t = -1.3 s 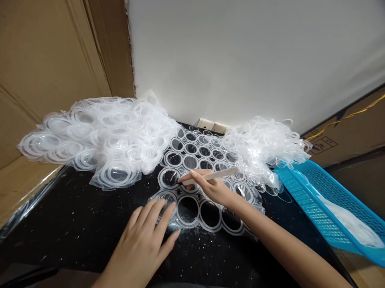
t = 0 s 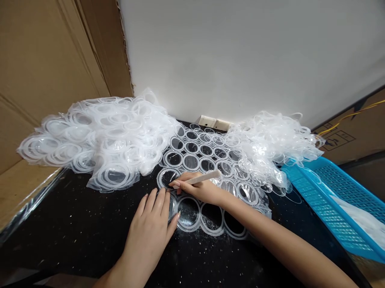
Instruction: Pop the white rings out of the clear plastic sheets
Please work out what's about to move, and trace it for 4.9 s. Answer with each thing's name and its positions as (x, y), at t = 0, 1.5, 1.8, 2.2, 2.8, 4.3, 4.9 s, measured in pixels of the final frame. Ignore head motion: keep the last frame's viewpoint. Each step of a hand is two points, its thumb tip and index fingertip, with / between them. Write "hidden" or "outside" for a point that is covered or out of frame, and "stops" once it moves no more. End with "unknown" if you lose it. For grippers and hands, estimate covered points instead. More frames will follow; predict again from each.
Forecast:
white craft knife: (197, 179) (247, 146) (261, 163) (216, 185) (199, 218) (223, 211) (267, 195)
left hand: (178, 212)/(169, 193) (165, 211)/(166, 193) (187, 212)/(186, 192) (191, 211)/(188, 194) (185, 212)/(185, 194) (206, 216)/(205, 198) (229, 219)/(227, 199)
right hand: (175, 183)/(171, 189) (234, 140)/(228, 141) (240, 156)/(229, 165) (195, 185)/(191, 189) (195, 190)/(187, 183) (218, 188)/(211, 181) (253, 184)/(238, 192)

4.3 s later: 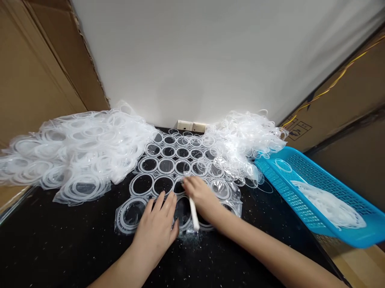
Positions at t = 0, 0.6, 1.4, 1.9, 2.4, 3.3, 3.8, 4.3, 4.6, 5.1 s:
white craft knife: (192, 208) (229, 187) (202, 217) (261, 177) (246, 191) (264, 171) (217, 179) (248, 139) (216, 163) (245, 142)
left hand: (176, 214)/(177, 198) (197, 215)/(198, 196) (197, 214)/(195, 197) (207, 211)/(203, 195) (219, 215)/(216, 198) (227, 220)/(218, 200) (194, 164)/(191, 159) (189, 164)/(190, 159) stops
right hand: (187, 186)/(182, 181) (215, 179)/(206, 188) (201, 192)/(199, 196) (249, 166)/(240, 169) (229, 182)/(222, 193) (258, 162)/(251, 162) (208, 168)/(207, 166) (247, 132)/(243, 132) (210, 159)/(210, 157) (234, 146)/(236, 141)

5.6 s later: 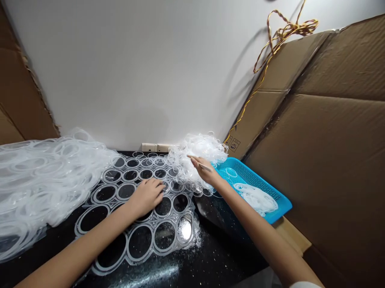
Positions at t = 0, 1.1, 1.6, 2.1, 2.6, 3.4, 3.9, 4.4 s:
white craft knife: (200, 164) (192, 178) (190, 177) (188, 176) (180, 184) (176, 187) (186, 169) (160, 179)
left hand: (162, 192)/(166, 187) (164, 206)/(169, 203) unknown

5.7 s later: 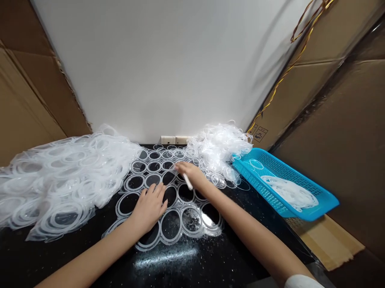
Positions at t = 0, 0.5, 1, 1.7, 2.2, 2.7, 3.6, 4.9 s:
white craft knife: (186, 179) (179, 161) (163, 177) (193, 148) (151, 174) (148, 187) (153, 160) (151, 163)
left hand: (165, 198)/(166, 186) (148, 200)/(149, 187) (146, 201)/(148, 190) (144, 205)/(144, 188) (141, 204)/(134, 192) (138, 201)/(133, 193) (137, 186)/(135, 175) (140, 183)/(135, 173)
right hand: (176, 170)/(174, 168) (171, 159)/(169, 173) (150, 177)/(149, 186) (186, 147)/(186, 149) (136, 173)/(129, 185) (137, 175)/(137, 173) (141, 157)/(136, 168) (138, 162)/(136, 170)

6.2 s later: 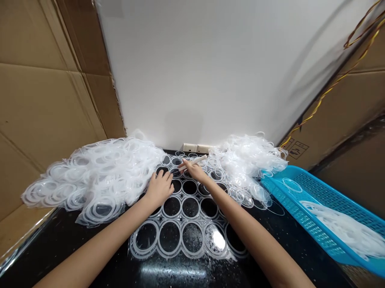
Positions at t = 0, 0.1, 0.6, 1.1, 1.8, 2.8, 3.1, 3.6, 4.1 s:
white craft knife: (192, 162) (189, 169) (188, 170) (190, 172) (200, 170) (190, 186) (217, 165) (217, 171) (215, 172)
left hand: (172, 184)/(173, 177) (174, 185)/(176, 178) (174, 187)/(175, 180) (173, 187)/(173, 178) (189, 187)/(188, 179) (186, 187)/(186, 182) (185, 187)/(188, 181) (204, 188)/(203, 181) (202, 188)/(202, 182)
right hand: (184, 159)/(178, 168) (180, 162)/(175, 172) (179, 166)/(175, 175) (185, 164)/(182, 166) (195, 164)/(188, 174) (183, 179)/(183, 181) (212, 158)/(208, 161) (210, 164)/(201, 175) (208, 167)/(201, 177)

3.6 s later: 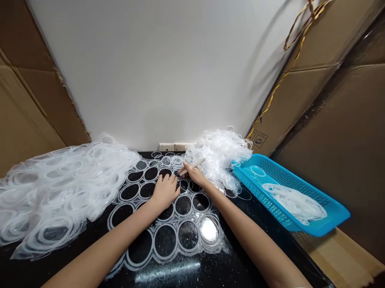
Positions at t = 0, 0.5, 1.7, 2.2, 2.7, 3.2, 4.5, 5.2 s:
white craft knife: (191, 166) (190, 168) (201, 165) (198, 167) (190, 178) (217, 154) (210, 161) (217, 146)
left hand: (180, 185)/(179, 178) (177, 185)/(178, 179) (191, 184)/(191, 177) (189, 185)/(189, 178) (188, 186)/(187, 178) (190, 186)/(190, 181) (176, 171)/(175, 168) (178, 153)/(177, 150)
right hand: (183, 161)/(177, 172) (181, 164)/(177, 174) (195, 158)/(188, 171) (190, 162)/(187, 173) (183, 172)/(184, 176) (213, 149)/(212, 151) (208, 156)/(205, 152) (211, 139)/(208, 141)

